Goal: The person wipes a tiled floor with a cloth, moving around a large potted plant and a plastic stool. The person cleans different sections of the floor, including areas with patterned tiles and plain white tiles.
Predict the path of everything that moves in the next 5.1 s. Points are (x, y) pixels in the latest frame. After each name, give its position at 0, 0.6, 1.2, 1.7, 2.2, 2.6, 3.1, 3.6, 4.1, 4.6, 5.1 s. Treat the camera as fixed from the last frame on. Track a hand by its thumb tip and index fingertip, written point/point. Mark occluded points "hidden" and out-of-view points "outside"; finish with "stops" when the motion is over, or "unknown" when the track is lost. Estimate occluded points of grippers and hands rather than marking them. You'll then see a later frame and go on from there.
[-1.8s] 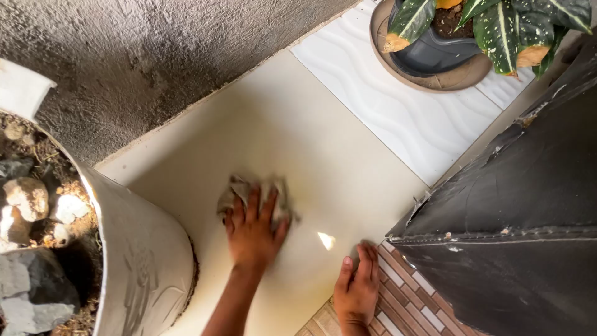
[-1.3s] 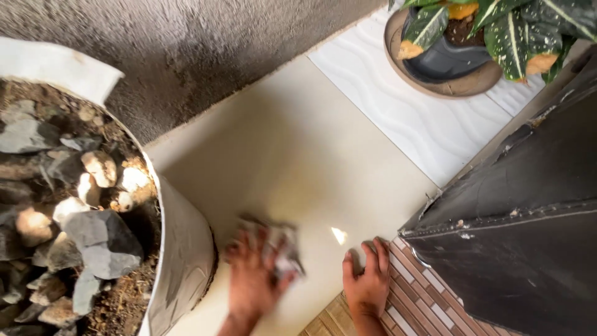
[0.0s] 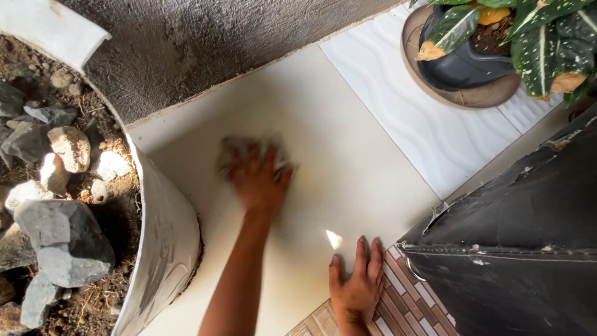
grey-white cleaning cloth: (252, 159) (245, 176) (227, 135) (247, 164) (280, 209) (264, 174) (276, 172) (268, 169) (254, 170) (266, 218) (280, 239)
left hand: (283, 179)/(264, 154) (278, 187)/(260, 161) (268, 138)/(243, 117) (285, 169)/(262, 144) (309, 244)/(304, 205) (294, 197)/(286, 168) (307, 196)/(297, 166) (302, 191)/(289, 162) (288, 191)/(274, 162) (290, 258)/(288, 217) (299, 281)/(303, 246)

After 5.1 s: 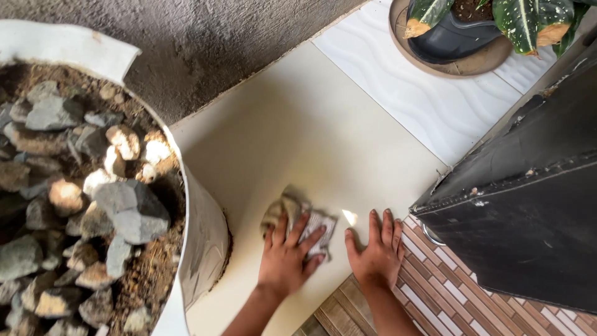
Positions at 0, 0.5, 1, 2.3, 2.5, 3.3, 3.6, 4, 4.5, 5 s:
grey-white cleaning cloth: (299, 222) (317, 197) (291, 168) (313, 176) (342, 214) (303, 286) (383, 293) (374, 278) (505, 312) (442, 312)
left hand: (321, 258)/(321, 226) (338, 230)/(338, 203) (322, 184)/(309, 159) (339, 205)/(333, 176) (363, 247)/(364, 223) (263, 312)/(258, 260) outside/(321, 272) outside/(337, 274) outside/(338, 267) outside/(338, 266)
right hand: (347, 233)/(373, 212) (347, 233)/(373, 211) (348, 232)/(374, 211) (363, 234)/(374, 213) (365, 236)/(370, 212) (281, 313)/(288, 268) (348, 300)/(368, 269) (348, 284)/(365, 258) (478, 297)/(504, 289) (419, 320)/(427, 294)

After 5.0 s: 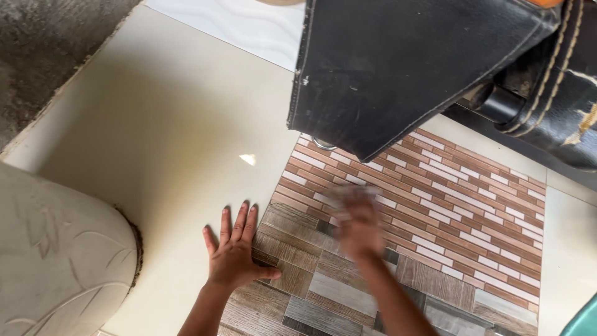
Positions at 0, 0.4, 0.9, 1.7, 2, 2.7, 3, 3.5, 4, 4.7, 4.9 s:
grey-white cleaning cloth: (353, 203) (384, 214) (426, 245) (397, 184) (369, 180) (422, 177) (384, 191) (390, 171) (407, 157) (313, 209) (311, 183)
left hand: (280, 282)/(253, 207) (281, 280)/(253, 205) (289, 284)/(273, 209) (318, 279)/(307, 200) (319, 279)/(299, 194) (321, 280)/(298, 194) (320, 279)/(297, 195) (321, 277)/(298, 193) (321, 279)/(299, 195) (312, 236)/(281, 193) (310, 235)/(277, 193)
right hand: (339, 218)/(337, 194) (360, 214)/(378, 190) (387, 238)/(420, 217) (381, 194)/(375, 181) (365, 187)/(339, 176) (402, 175)/(419, 159) (356, 203)/(368, 177) (366, 168)/(385, 151) (380, 151)/(402, 139) (296, 212)/(292, 194) (300, 195)/(292, 179)

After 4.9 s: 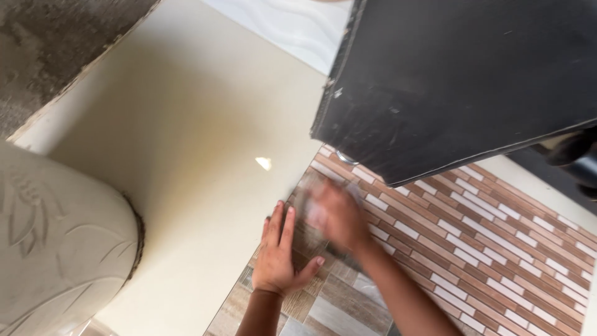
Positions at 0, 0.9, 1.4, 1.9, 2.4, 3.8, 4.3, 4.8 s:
grey-white cleaning cloth: (328, 200) (346, 285) (329, 304) (376, 281) (242, 253) (185, 311) (270, 317) (275, 316)
left hand: (320, 256)/(291, 206) (302, 252)/(268, 206) (321, 265)/(309, 213) (365, 316)/(353, 258) (258, 270)/(246, 238) (220, 314)/(199, 286) outside/(298, 313) outside/(292, 304)
right hand: (315, 211)/(309, 191) (335, 305)/(316, 276) (311, 324)/(306, 299) (370, 293)/(384, 263) (372, 329)/(378, 299) stops

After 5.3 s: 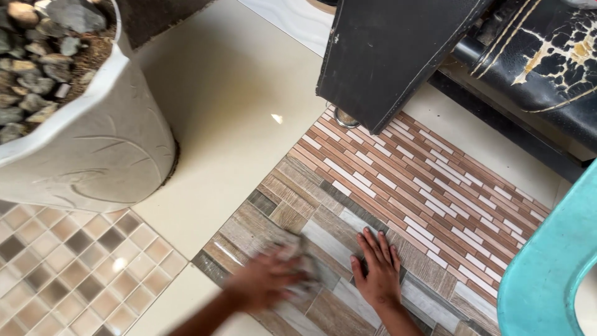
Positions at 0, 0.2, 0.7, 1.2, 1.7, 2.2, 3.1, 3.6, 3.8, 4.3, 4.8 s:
grey-white cleaning cloth: (292, 266) (236, 201) (285, 231) (299, 210) (340, 217) (328, 147) (327, 160) (350, 209) (350, 209) (423, 191) (420, 155)
left hand: (291, 299)/(310, 279) (250, 218)/(255, 197) (283, 245)/(306, 233) (304, 232)/(314, 211) (355, 244)/(360, 220) (346, 162)/(344, 144) (337, 179)/(340, 161) (324, 205)/(331, 178) (318, 220)/(320, 189) (313, 205)/(319, 180) (324, 212)/(325, 179)
right hand: (354, 257)/(360, 235) (354, 257)/(361, 235) (353, 257)/(361, 235) (354, 257)/(360, 235) (353, 258)/(361, 237) (349, 260)/(357, 239) (353, 259)/(360, 235) (355, 259)/(363, 239) (359, 239)/(368, 228) (401, 182)/(414, 174) (408, 160)/(401, 149)

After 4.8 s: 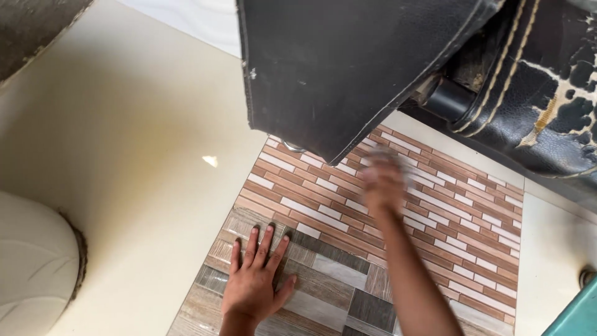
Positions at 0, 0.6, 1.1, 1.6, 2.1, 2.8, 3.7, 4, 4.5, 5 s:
grey-white cleaning cloth: (387, 168) (404, 148) (399, 216) (332, 244) (328, 241) (326, 292) (334, 303) (322, 333) outside outside
left hand: (294, 276)/(286, 237) (296, 276)/(286, 236) (296, 275)/(288, 234) (295, 276)/(288, 235) (285, 272)/(279, 233) (285, 277)/(263, 229) outside/(212, 281) outside/(188, 309) outside/(168, 324) outside/(165, 319)
right hand: (375, 174)/(365, 162) (387, 148)/(381, 141) (374, 223)/(371, 216) (303, 268)/(307, 241) (300, 264)/(308, 234) (296, 306)/(306, 274) (290, 301)/(329, 272) outside/(294, 308) outside outside/(192, 318)

